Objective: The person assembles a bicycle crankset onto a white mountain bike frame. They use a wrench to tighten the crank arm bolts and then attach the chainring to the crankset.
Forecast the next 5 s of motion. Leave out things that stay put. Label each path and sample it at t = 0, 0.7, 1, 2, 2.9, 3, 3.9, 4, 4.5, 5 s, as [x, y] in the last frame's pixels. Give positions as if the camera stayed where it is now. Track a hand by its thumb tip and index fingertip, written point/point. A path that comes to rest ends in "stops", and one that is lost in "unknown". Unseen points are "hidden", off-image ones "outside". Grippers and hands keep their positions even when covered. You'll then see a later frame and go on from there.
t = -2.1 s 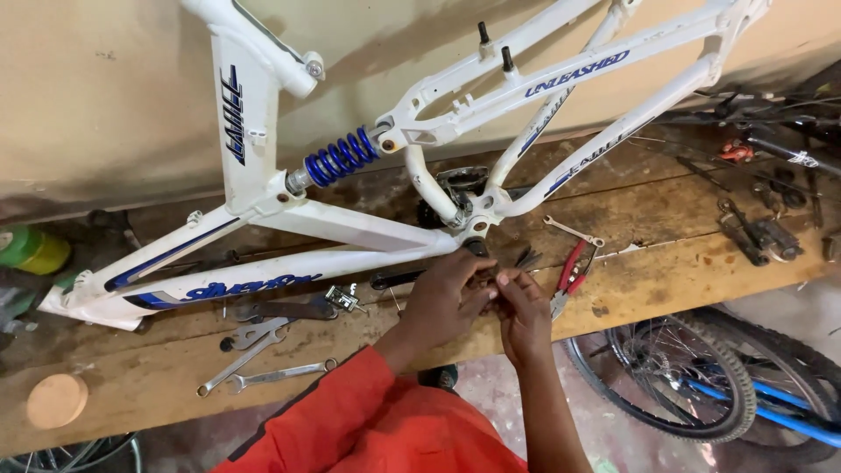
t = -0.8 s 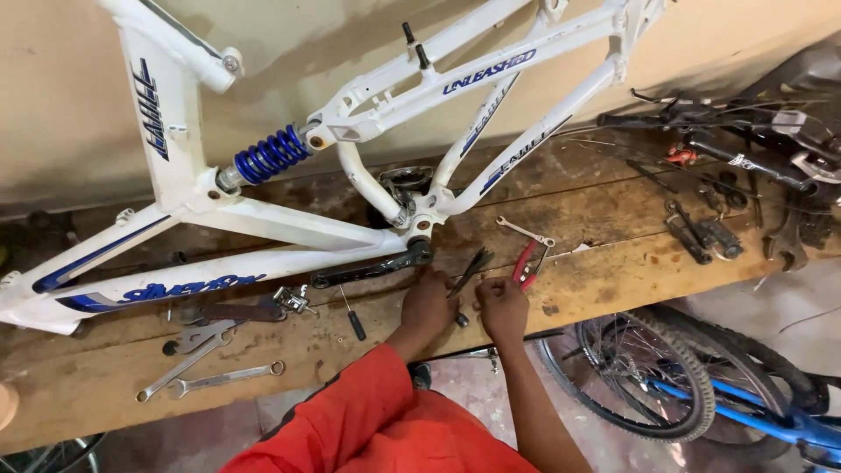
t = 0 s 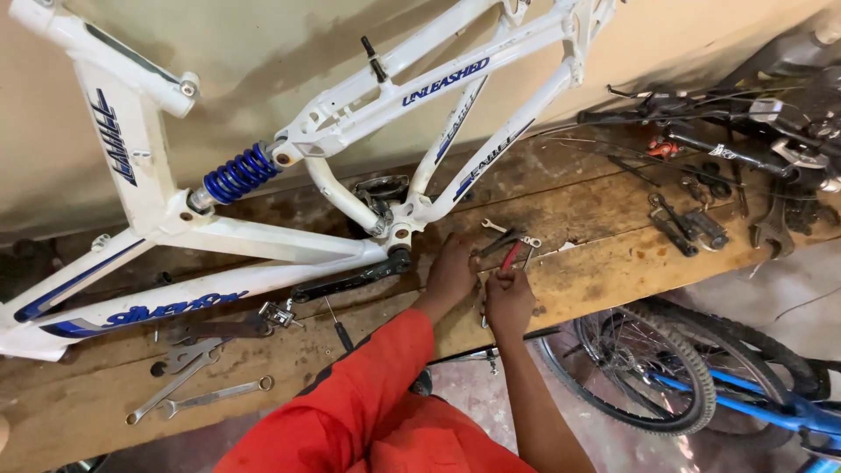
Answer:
black-handled crank socket wrench: [494, 246] [473, 252] stops
small black-handled screwdriver: [342, 332] [342, 332] [342, 332] [335, 316] hidden hidden [182, 354] stops
silver chain breaker tool: [277, 314] [277, 314] [277, 314] [266, 313] [188, 351] [175, 358] [168, 362] stops
silver combination wrench: [173, 385] [173, 385] [173, 385] [173, 385] [81, 397] [63, 396] [71, 384] stops
silver combination wrench: [217, 394] [217, 394] [217, 394] [217, 394] [89, 411] [72, 410] [87, 394] stops
flat cone wrench with blue handle: [193, 352] [193, 352] [193, 352] [193, 352] [88, 367] [72, 369] [78, 365] stops
flat rusty brown spanner: [229, 328] [229, 328] [229, 328] [229, 328] [141, 343] [128, 345] [130, 362] stops
left hand: [474, 255]/[477, 250] [406, 330]/[410, 317] [397, 337]/[397, 326] [281, 365]/[281, 341] [147, 378]/[153, 360] [129, 383]/[135, 367] [242, 307]/[240, 294] [269, 295]/[258, 281] [183, 185]/[108, 180] [243, 244]/[223, 256]
right hand: [496, 280]/[499, 280] [460, 286]/[466, 285] [449, 297]/[456, 300] [321, 337]/[336, 328] [176, 356]/[175, 339] [158, 365]/[159, 349] [324, 311]/[327, 301] [359, 302]/[358, 289] [379, 264]/[374, 271] [371, 258]/[369, 268]

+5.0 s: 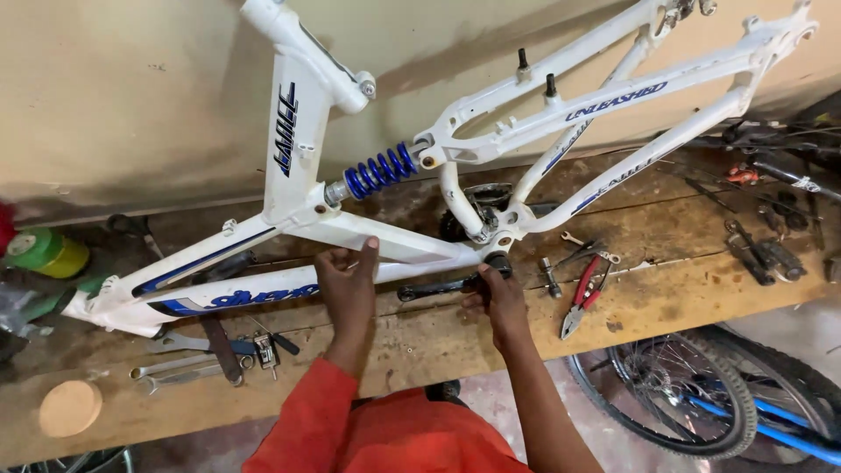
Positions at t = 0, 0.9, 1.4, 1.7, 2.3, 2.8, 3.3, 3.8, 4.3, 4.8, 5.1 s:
white mountain bike frame with crankset: [378, 188] [387, 222] [388, 242] [396, 246] [384, 270] [384, 282] [385, 275] [381, 330] [363, 345] [365, 348] [348, 344]
left hand: [376, 244]/[346, 253] [234, 256]/[287, 207] [220, 255]/[269, 198] [246, 257]/[288, 226] [250, 261]/[297, 235] [259, 265]/[299, 243] [265, 241]/[286, 237] [278, 298]/[288, 282] [290, 328]/[288, 314] [308, 327]/[279, 315] [414, 303]/[410, 266]
right hand: [481, 266]/[471, 275] [473, 285]/[477, 274] [451, 269]/[461, 258] [451, 257]/[451, 261] [458, 275]/[456, 281] [474, 305]/[479, 309] [616, 354]/[599, 365] [588, 317]/[603, 279] [572, 368]/[574, 334] [574, 377]/[569, 350] [578, 381]/[567, 357]

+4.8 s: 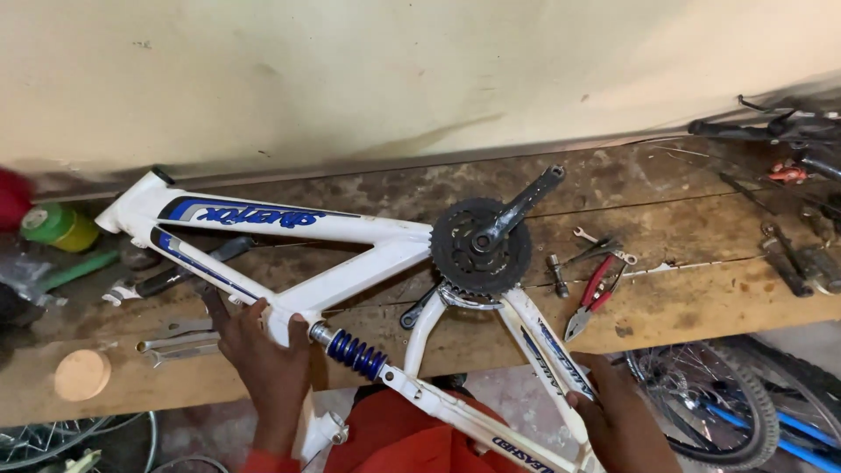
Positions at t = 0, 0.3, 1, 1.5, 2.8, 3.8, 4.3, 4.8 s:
white mountain bike frame with crankset: [356, 342] [339, 337] [335, 335] stops
black-handled crank socket wrench: [577, 259] [577, 259] [559, 269] [554, 265] [498, 228] [481, 232] stops
left hand: [297, 319]/[267, 305] [410, 298]/[408, 260] [431, 282]/[433, 277] [432, 281]/[434, 281] [411, 278]/[403, 232] [422, 280]/[423, 238] [418, 279]/[419, 236] [416, 268]/[422, 239]
right hand: [572, 388]/[570, 357] [575, 393]/[567, 365] [568, 279]/[562, 258] [559, 269]/[560, 263] [505, 230]/[505, 244] [471, 255]/[506, 235] [476, 251]/[494, 234] [484, 258]/[498, 227]

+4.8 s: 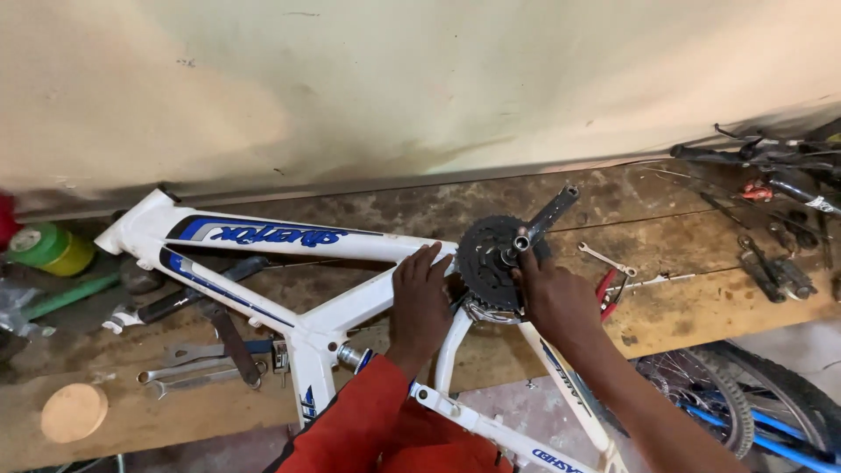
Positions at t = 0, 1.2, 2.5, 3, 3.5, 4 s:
black-handled crank socket wrench: [518, 251] [535, 247] [547, 270] [554, 277] [553, 255] [551, 247]
left hand: [445, 285]/[451, 257] [550, 244]/[552, 214] [544, 226]/[568, 231] [552, 232]/[571, 227] [546, 232]/[564, 226] [547, 238]/[554, 220]
right hand: [516, 275]/[525, 245] [546, 275]/[551, 223] [550, 281]/[544, 291] [544, 300]/[549, 290] [553, 262]/[565, 268] [551, 256]/[565, 248]

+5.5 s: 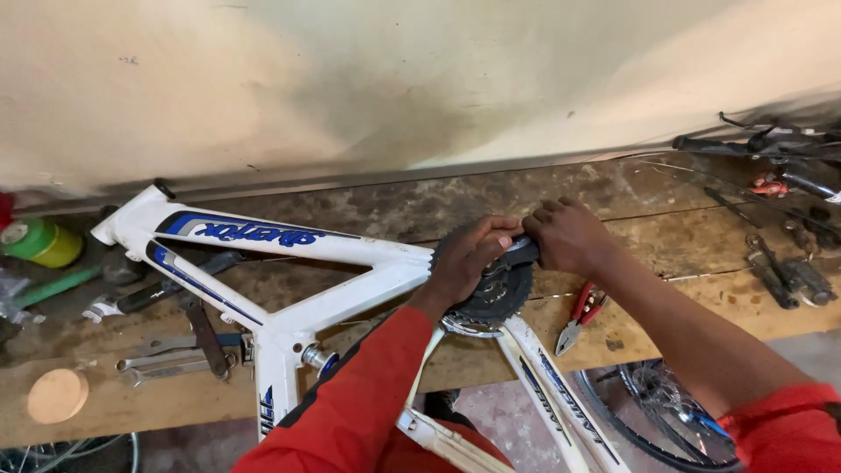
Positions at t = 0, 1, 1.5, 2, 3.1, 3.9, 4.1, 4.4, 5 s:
black-handled crank socket wrench: [518, 250] [512, 251] [513, 252] [526, 243] [522, 243] [521, 240] [515, 240] [499, 226] [474, 248]
left hand: [506, 237]/[519, 217] [525, 265]/[528, 232] [525, 262]/[526, 234] [525, 256]/[521, 231] [518, 256]/[517, 228] [523, 256]/[523, 224] [517, 270]/[526, 254] [486, 293]/[498, 253] [475, 284]/[455, 238]
right hand: [539, 244]/[536, 235] [548, 252]/[540, 234] [548, 257]/[545, 237] [615, 186]/[560, 188] [585, 209]/[562, 195] [544, 203]/[559, 209] [544, 204]/[560, 216] [518, 248]/[558, 233] [492, 264]/[517, 245]

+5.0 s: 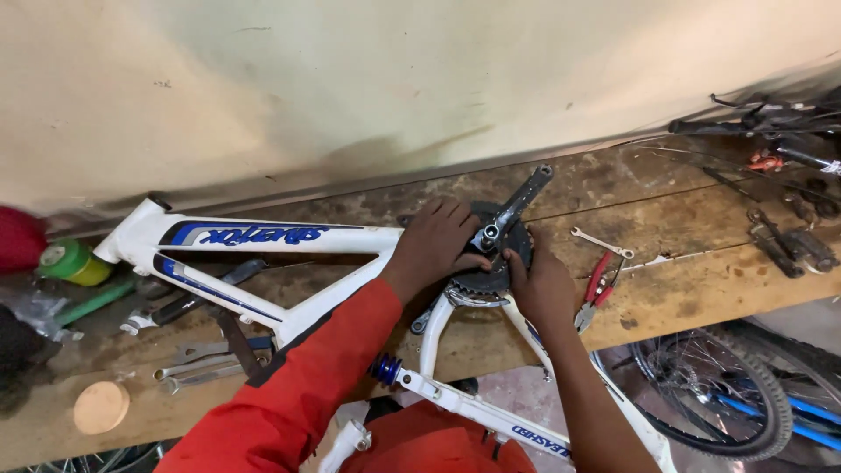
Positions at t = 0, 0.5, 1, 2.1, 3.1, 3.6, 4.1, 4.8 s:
black-handled crank socket wrench: [489, 236] [491, 247] [484, 231] [473, 232] [505, 212] [490, 193] [457, 202] [473, 261]
left hand: [493, 269]/[470, 228] [485, 269]/[469, 242] [463, 243]/[453, 210] [478, 249]/[476, 221] [478, 238]/[474, 222] [483, 241]/[473, 227] [476, 235]/[451, 199] [480, 265]/[464, 258]
right hand: [507, 250]/[528, 231] [497, 251]/[502, 240] [500, 241]/[497, 242] [472, 251]/[483, 222] [497, 235]/[536, 214] [500, 216]/[502, 188] [493, 232]/[469, 211] [492, 222]/[486, 213]

